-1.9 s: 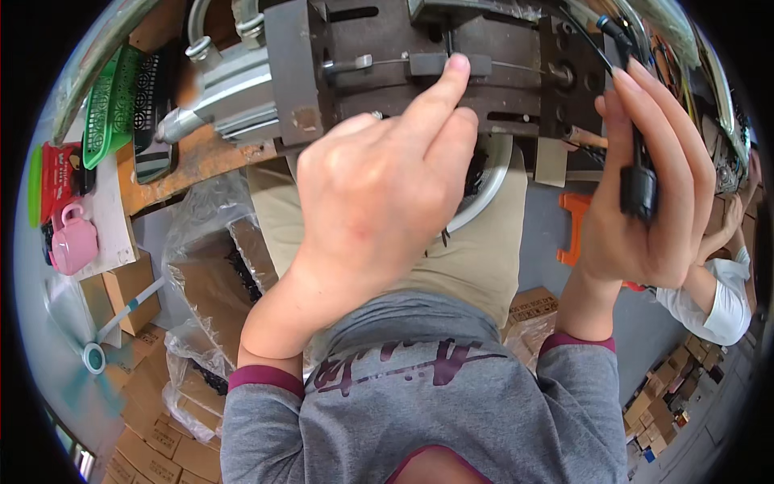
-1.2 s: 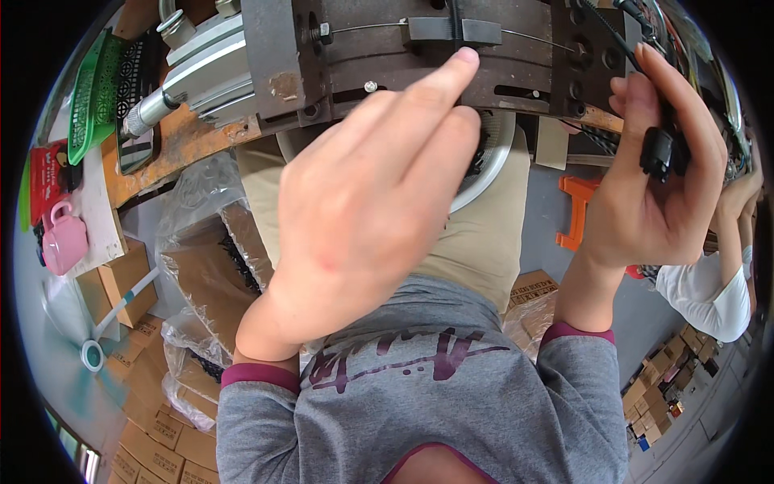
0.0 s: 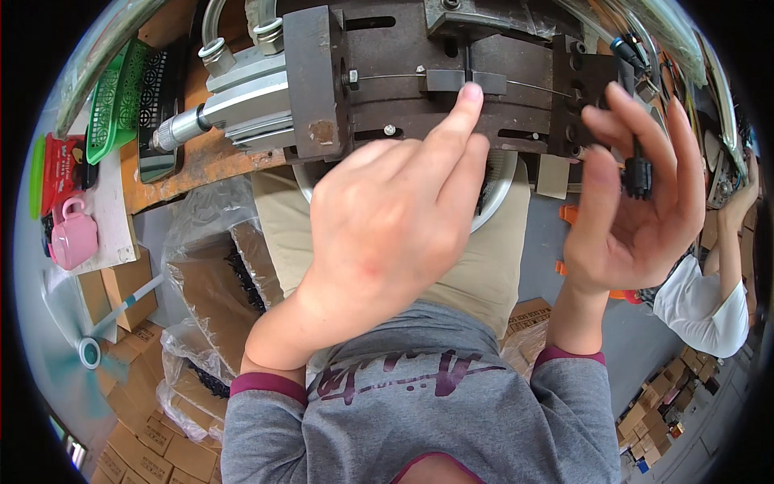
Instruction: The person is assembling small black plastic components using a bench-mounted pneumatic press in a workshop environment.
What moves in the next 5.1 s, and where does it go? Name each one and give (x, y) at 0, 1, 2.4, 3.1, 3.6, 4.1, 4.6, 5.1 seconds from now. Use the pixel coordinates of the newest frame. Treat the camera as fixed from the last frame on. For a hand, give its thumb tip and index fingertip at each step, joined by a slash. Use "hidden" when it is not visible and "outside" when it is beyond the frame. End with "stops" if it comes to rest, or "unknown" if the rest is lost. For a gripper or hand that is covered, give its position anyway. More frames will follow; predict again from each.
bunch of black plastic applicator wands: (636, 151) (467, 115) hidden hidden hidden hidden hidden hidden
black plastic applicator wand: hidden hidden (458, 227) (476, 245) (732, 136) (610, 183) (534, 183) (525, 187)
left hand: (453, 174)/(466, 146) (405, 238)/(407, 222) (438, 250)/(440, 237) (451, 288)/(461, 275) (251, 233)/(244, 230) (95, 133)/(97, 137) (150, 72)/(141, 50) (113, 104)/(112, 94)
right hand: (612, 141)/(676, 103) (477, 166)/(478, 140) (482, 232)/(477, 213) (492, 224)/(477, 209) (730, 144)/(714, 116) (618, 193)/(612, 169) (534, 198)/(530, 151) (528, 193)/(525, 157)

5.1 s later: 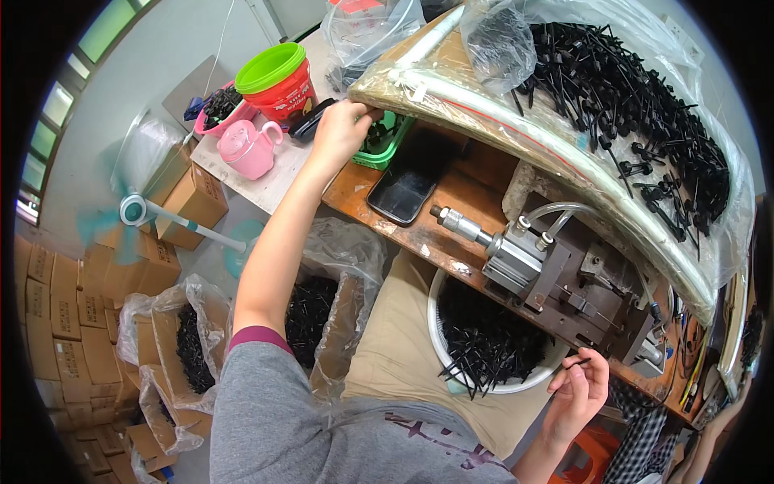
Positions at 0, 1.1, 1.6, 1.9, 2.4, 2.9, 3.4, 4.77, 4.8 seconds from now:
black plastic applicator wand: (576, 364) (567, 358) (560, 363) (558, 366) (559, 365) (574, 305) (579, 295) hidden hidden
bunch of black plastic applicator wands: hidden hidden hidden hidden hidden (667, 216) (630, 161) (619, 368) (619, 368)
left hand: (375, 119)/(377, 111) (514, 397)/(533, 381) (510, 402)/(528, 382) (510, 404)/(528, 383) (511, 403)/(530, 382) (540, 366)/(551, 346) (547, 346)/(560, 334) (548, 353)/(569, 335) (544, 354)/(565, 337)
right hand: (576, 367)/(583, 349) (603, 335)/(583, 337) (589, 346)/(573, 340) (588, 345)/(570, 348) (587, 347)/(570, 349) (679, 244)/(693, 215) (646, 180)/(634, 153) (611, 355)/(618, 347) (613, 357)/(622, 349)

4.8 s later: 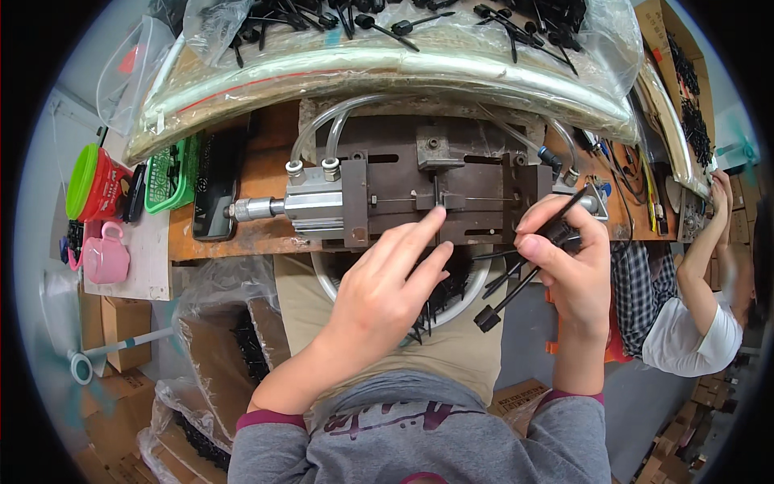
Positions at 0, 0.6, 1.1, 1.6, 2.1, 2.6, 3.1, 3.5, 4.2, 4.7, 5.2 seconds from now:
bunch of black plastic applicator wands: (532, 252) (528, 249) (552, 230) (521, 263) (533, 273) (569, 242) (524, 257) (503, 260) (487, 246) (534, 238) (548, 236)
black plastic applicator wand: hidden hidden hidden hidden (446, 231) (441, 201) (442, 202) hidden hidden hidden hidden
left hand: (435, 278)/(442, 249) (460, 304)/(472, 264) (444, 284)/(442, 263) (453, 273)/(465, 238) (443, 307)/(447, 276) (443, 268)/(445, 246) (456, 277)/(457, 246) (446, 292)/(455, 258) (480, 314)/(483, 268) (440, 273)/(444, 249) (447, 223)/(448, 193)
right hand: (515, 243)/(522, 228) (512, 232)/(522, 224) (553, 217)/(558, 203) (526, 248)/(528, 244) (529, 252)/(527, 218) (563, 250)/(580, 228) (520, 258)/(529, 244) (498, 270)/(504, 246) (486, 275)/(488, 236) (500, 261)/(520, 236) (509, 281)/(534, 245)

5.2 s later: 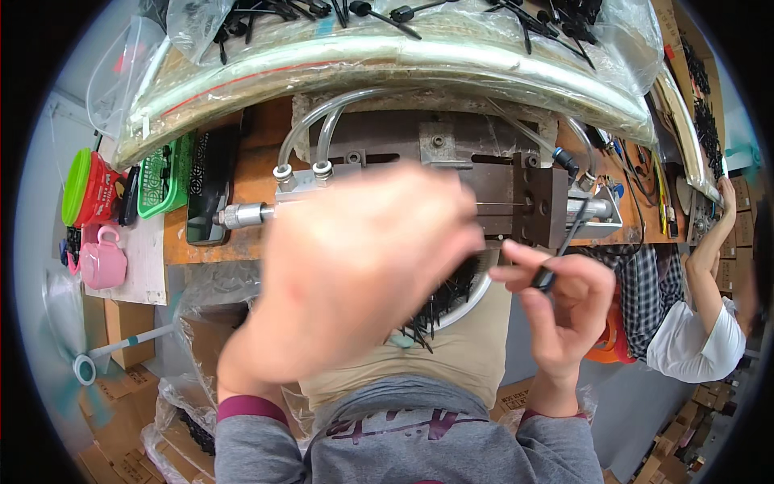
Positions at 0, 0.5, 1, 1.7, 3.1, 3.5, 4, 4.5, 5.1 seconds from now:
bunch of black plastic applicator wands: (562, 248) (445, 204) hidden hidden hidden hidden hidden hidden hidden
black plastic applicator wand: (383, 19) (413, 23) (437, 137) (444, 225) hidden hidden hidden hidden hidden
bunch of black plastic applicator wands: hidden (526, 14) (526, 14) (465, 31) (474, 244) (403, 245) (385, 246) (462, 264) (428, 247)
black plastic applicator wand: hidden hidden hidden hidden hidden (498, 211) (446, 209) (442, 221) hidden
left hand: (452, 234)/(453, 201) (378, 12)/outside (405, 238)/(430, 173) (437, 307)/(443, 280) (454, 277)/(466, 218) (383, 274)/(389, 222) (368, 293)/(373, 227) (438, 303)/(449, 253) (399, 297)/(402, 219)
right hand: (518, 296)/(547, 259) (458, 275)/(451, 255) (574, 85)/(579, 54) (497, 27)/(487, 12) (505, 226)/(485, 199) (516, 252)/(520, 224) (447, 265)/(446, 236) (448, 304)/(457, 279) (463, 284)/(458, 260)

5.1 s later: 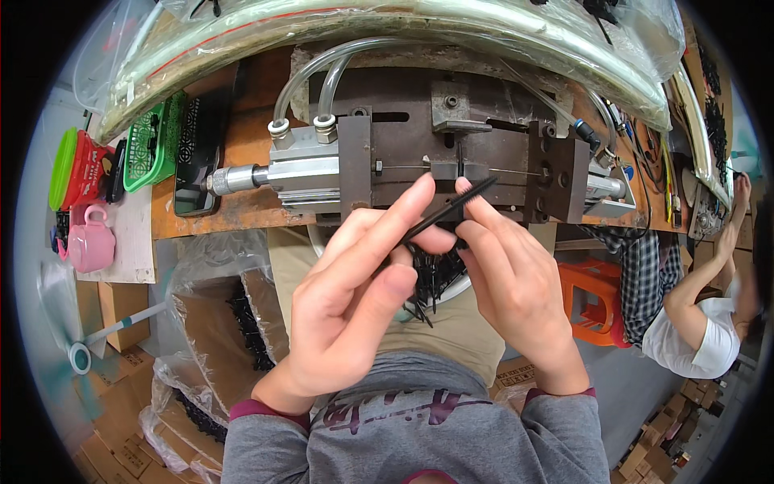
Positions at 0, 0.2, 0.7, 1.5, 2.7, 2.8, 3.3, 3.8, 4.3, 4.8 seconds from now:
bunch of black plastic applicator wands: (441, 213) (423, 213) (438, 179) hidden hidden hidden hidden hidden hidden hidden
black plastic applicator wand: hidden hidden hidden (599, 65) (529, 222) (505, 224) (481, 191) (461, 165) hidden hidden
black plastic applicator wand: hidden hidden hidden (477, 121) (477, 121) (477, 121) (481, 121) (561, 135) (428, 139) (457, 164)
left hand: (409, 269)/(413, 180) (407, 285)/(390, 163) (442, 266)/(436, 232) (481, 254)/(476, 211) (470, 282)/(489, 256) (464, 289)/(487, 265) (450, 263)/(456, 239) (454, 247)/(460, 219) (435, 239)/(449, 199) (452, 245)/(455, 222)
right hand: (472, 256)/(469, 230) (470, 249)/(466, 222) outside (601, 89)/(584, 74) (516, 246)/(514, 208) (509, 231)/(507, 189) (492, 137)/(508, 129) (543, 173)/(541, 154) (483, 33)/(462, 29) outside

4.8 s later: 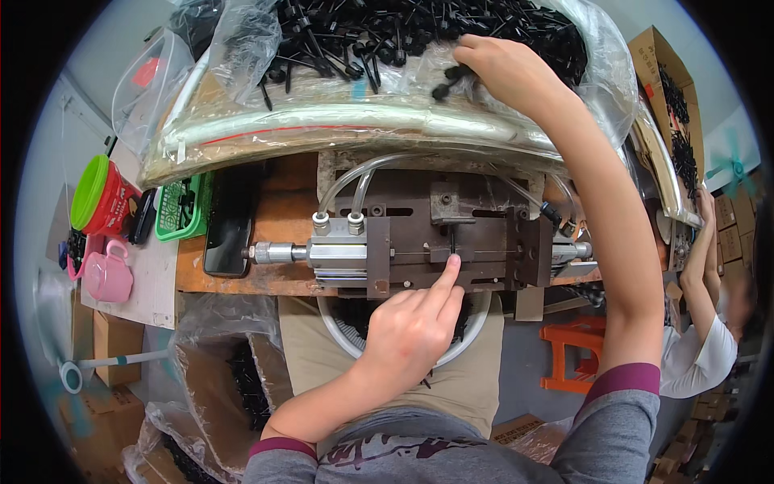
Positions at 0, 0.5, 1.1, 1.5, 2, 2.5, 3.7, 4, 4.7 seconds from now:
bunch of black plastic applicator wands: (457, 75) (493, 93) (566, 92) (545, 215) (560, 262) (574, 254) (532, 288) (536, 280) (452, 259)
black plastic applicator wand: hidden hidden hidden (475, 277) (454, 250) (453, 284) hidden hidden hidden
black plastic applicator wand: hidden hidden hidden hidden hidden (475, 300) (452, 250) (455, 249) hidden
left hand: (449, 313)/(451, 294) (449, 309)/(452, 294) (457, 291)/(447, 232) (452, 336)/(464, 310) (447, 312)/(451, 292) (455, 352)/(468, 328) (449, 313)/(452, 294) (455, 317)/(454, 295) (460, 101)/(457, 85)
right hand: (481, 67)/(466, 55) (506, 95)/(489, 77) (574, 83)/(570, 70) (550, 208)/(539, 190) (588, 247)/(580, 234) (582, 247)/(571, 241) (490, 313)/(528, 252) (501, 321)/(533, 279) (456, 310)/(463, 299)

